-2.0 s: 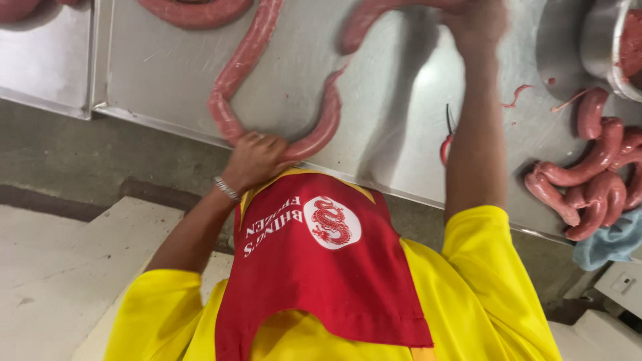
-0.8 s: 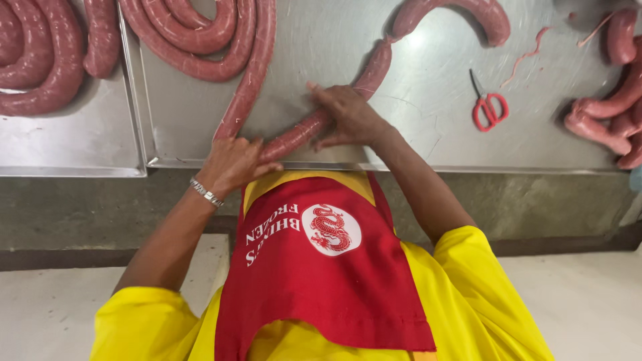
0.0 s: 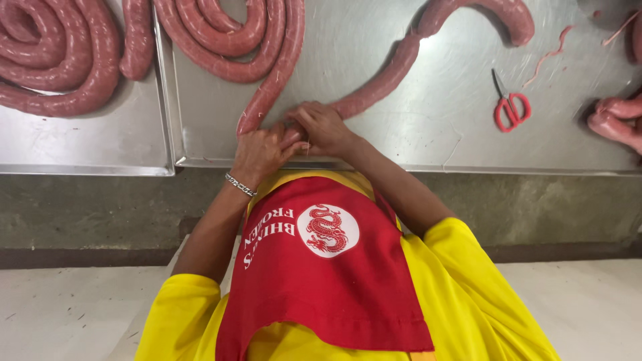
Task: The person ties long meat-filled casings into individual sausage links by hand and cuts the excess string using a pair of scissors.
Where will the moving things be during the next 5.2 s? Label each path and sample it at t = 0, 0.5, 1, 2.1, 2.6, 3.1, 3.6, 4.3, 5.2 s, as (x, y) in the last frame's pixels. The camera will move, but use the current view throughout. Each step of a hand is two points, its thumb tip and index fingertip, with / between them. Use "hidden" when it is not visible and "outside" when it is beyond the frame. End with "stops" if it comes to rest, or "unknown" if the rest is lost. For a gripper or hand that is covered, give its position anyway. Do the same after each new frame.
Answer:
long coiled sausage casing: (251, 58) (223, 48) (209, 47) (193, 52) (192, 52) (212, 70) (202, 65) (144, 46) (159, 57)
pair of tied sausage links: (416, 35) (396, 25) (364, 33) (356, 28) (345, 31) (353, 19) (349, 27) outside (298, 5)
thin white string: (451, 145) (470, 117) (510, 91) (399, 106) (409, 119) (316, 73) (264, 92) (223, 103) (199, 107)
left hand: (306, 144)/(281, 134) (330, 121)/(318, 90) (285, 92)/(307, 100) (400, 127)/(392, 139) (283, 91)/(243, 65) (290, 90)/(293, 104) (278, 59)/(292, 87) (184, 1)/(206, 21) (177, 18)/(219, 39)
right hand: (295, 142)/(295, 117) (478, 112)/(484, 106) (529, 61)/(536, 70) (543, 126)/(550, 85) (463, 76)/(509, 40) (329, 39)/(315, 7) (303, 155)/(303, 117) (216, 153)/(224, 125) (218, 128)/(235, 127)

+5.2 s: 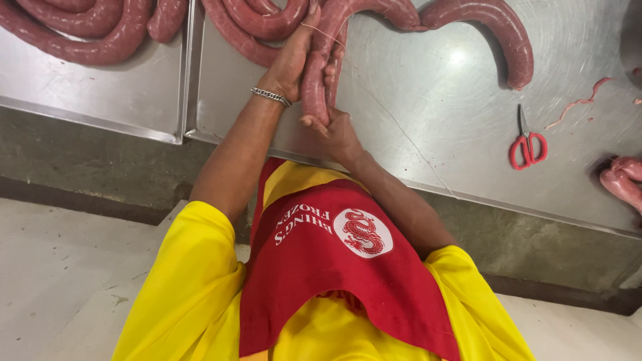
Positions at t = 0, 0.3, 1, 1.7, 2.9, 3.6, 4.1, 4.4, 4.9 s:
red-handled scissors: (527, 143) (527, 143) (527, 143) (527, 143) (499, 148) (479, 137) stops
long coiled sausage casing: (269, 35) (276, 40) (270, 37) (245, 42) (265, 30) (287, 44) (269, 40) (267, 32) (274, 37)
pair of tied sausage links: (421, 22) (426, 23) (411, 23) (386, 19) (401, 30) (409, 50) (404, 41) (405, 47) (397, 56)
thin white string: (386, 112) (388, 116) (353, 96) (327, 94) (373, 136) (377, 136) (465, 215) (453, 188) (401, 164)
left hand: (315, 6)/(340, 35) (316, 36)/(338, 55) (309, 66)/(323, 82) (294, 73)/(293, 87) (316, 125)/(317, 133) (322, 130)/(320, 140) (313, 124)/(312, 133) stops
right hand: (304, 118)/(314, 120) (320, 100)/(327, 115) (380, 109)/(375, 113) (412, 151)/(405, 154) (493, 117)/(512, 98) (427, 182)/(425, 177) (507, 255)/(504, 246) (530, 194)/(531, 185) (336, 107)/(322, 89)

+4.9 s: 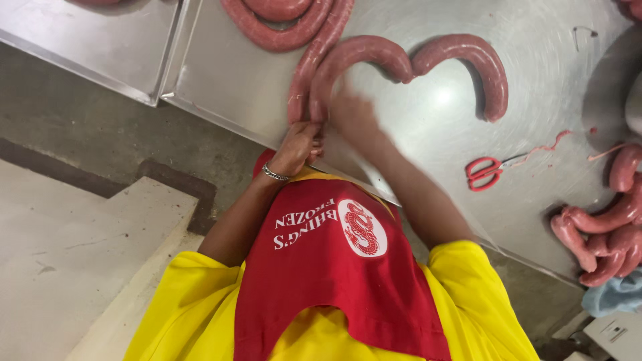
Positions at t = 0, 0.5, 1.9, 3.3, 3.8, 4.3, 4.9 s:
long coiled sausage casing: (293, 30) (301, 35) (295, 24) (290, 59) (282, 57) (297, 60) (299, 40)
pair of tied sausage links: (411, 70) (419, 62) (425, 62) (399, 50) (394, 44) (408, 54) (418, 46)
thin white string: (401, 175) (478, 220) (471, 186) (388, 169) (451, 199) (351, 136) (414, 220)
left hand: (319, 120)/(321, 134) (323, 123)/(325, 134) (333, 127)/(336, 143) (355, 115)/(344, 131) (322, 119)/(324, 117) (324, 124)/(325, 119) (324, 123)/(323, 111)
right hand: (344, 110)/(334, 90) (581, 207)/(582, 208) (507, 177)/(505, 168) (430, 221)/(432, 201) (543, 236)/(545, 228) (393, 163)/(389, 161) (461, 263)/(459, 259)

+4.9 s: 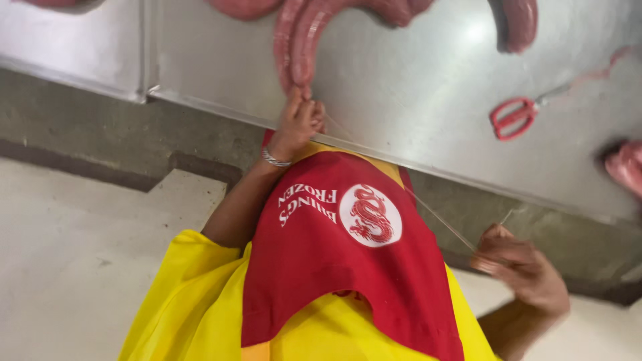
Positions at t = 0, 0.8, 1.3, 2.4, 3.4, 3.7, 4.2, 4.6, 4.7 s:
red-handled scissors: (519, 113) (519, 113) (419, 152) (467, 128) (486, 134) stops
long coiled sausage casing: (279, 25) (278, 3) (276, 37) (274, 30) outside outside outside outside (315, 8)
pair of tied sausage links: (409, 12) (418, 26) (398, 24) (398, 30) (448, 80) (556, 173) outside outside hidden
thin white string: (421, 204) (384, 126) (363, 139) (365, 147) (405, 162) (395, 163) (390, 159) (399, 160) (396, 163)
left hand: (317, 110)/(315, 98) (320, 110)/(327, 109) (297, 109)/(308, 107) (297, 120)/(303, 125) (337, 123)/(338, 123) (334, 126)/(337, 126) (337, 126)/(338, 131) (347, 130)/(351, 123) (351, 130)/(357, 126)
right hand: (477, 244)/(475, 240) (494, 143)/(501, 153) (415, 154)/(411, 152) (469, 131)/(477, 115) (413, 106)/(421, 92) (520, 168)/(512, 163) outside (637, 182)/outside (562, 159)/(584, 151)

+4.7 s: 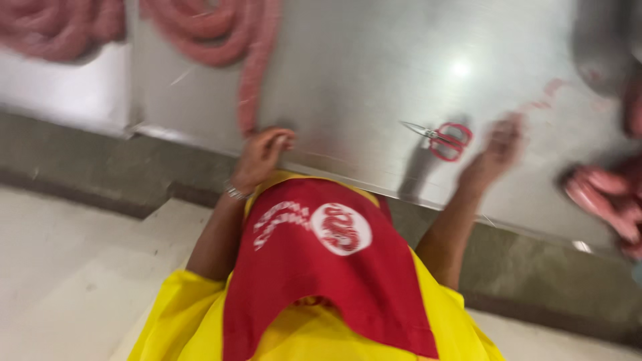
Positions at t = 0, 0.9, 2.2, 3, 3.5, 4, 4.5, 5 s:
red-handled scissors: (443, 138) (443, 138) (443, 138) (443, 138) (443, 138) (430, 133) (314, 133) (348, 165)
long coiled sausage casing: (221, 35) (162, 7) (135, 19) (144, 28) (121, 24) (139, 27) (138, 26) (124, 35)
thin white string: (336, 162) (342, 178) (310, 154) (300, 153) (353, 133) (353, 106) (357, 117) (326, 94)
left hand: (285, 138)/(292, 134) (270, 117)/(271, 126) (261, 124)/(269, 129) (282, 145)/(288, 126) (276, 120)/(284, 126) (328, 69)/(329, 74) (325, 66)/(327, 70) (301, 49)/(298, 55)
right hand: (497, 131)/(517, 120) (372, 200)/(372, 199) (333, 157)/(335, 162) (303, 156)/(305, 163) (407, 155)/(407, 154) (424, 143)/(439, 146) (298, 151)/(331, 143) (337, 179)/(357, 178)

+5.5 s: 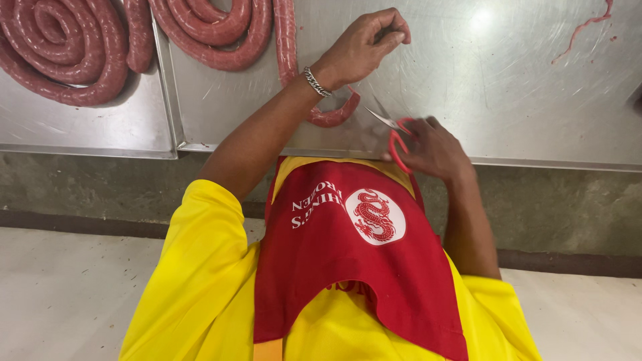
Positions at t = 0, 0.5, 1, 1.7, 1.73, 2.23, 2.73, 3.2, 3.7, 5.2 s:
red-handled scissors: (396, 133) (448, 155) (546, 77) stops
long coiled sausage casing: (229, 38) (229, 38) (229, 38) (229, 38) (229, 38) (229, 38) (229, 38) (236, 20) (302, 32) (325, 34)
thin white string: (386, 70) (398, 75) (403, 114) (396, 95) (393, 96) (399, 119) (420, 116) (446, 99) stops
left hand: (402, 38)/(401, 43) (381, 39)/(381, 39) (396, 122)/(403, 113) (380, 93)/(389, 105) (381, 92)/(389, 103) (388, 116)/(389, 121) (388, 126)/(388, 123) (281, 59)/(249, 36) unknown
right hand: (388, 159)/(411, 128) (444, 151)/(452, 150) (405, 125)/(407, 100) (409, 109)/(394, 85) (405, 119)/(390, 89) (400, 128)/(403, 127) (476, 66)/(521, 15) (366, 72)/(376, 41) (392, 154)/(380, 132) (428, 34)/(447, 27)

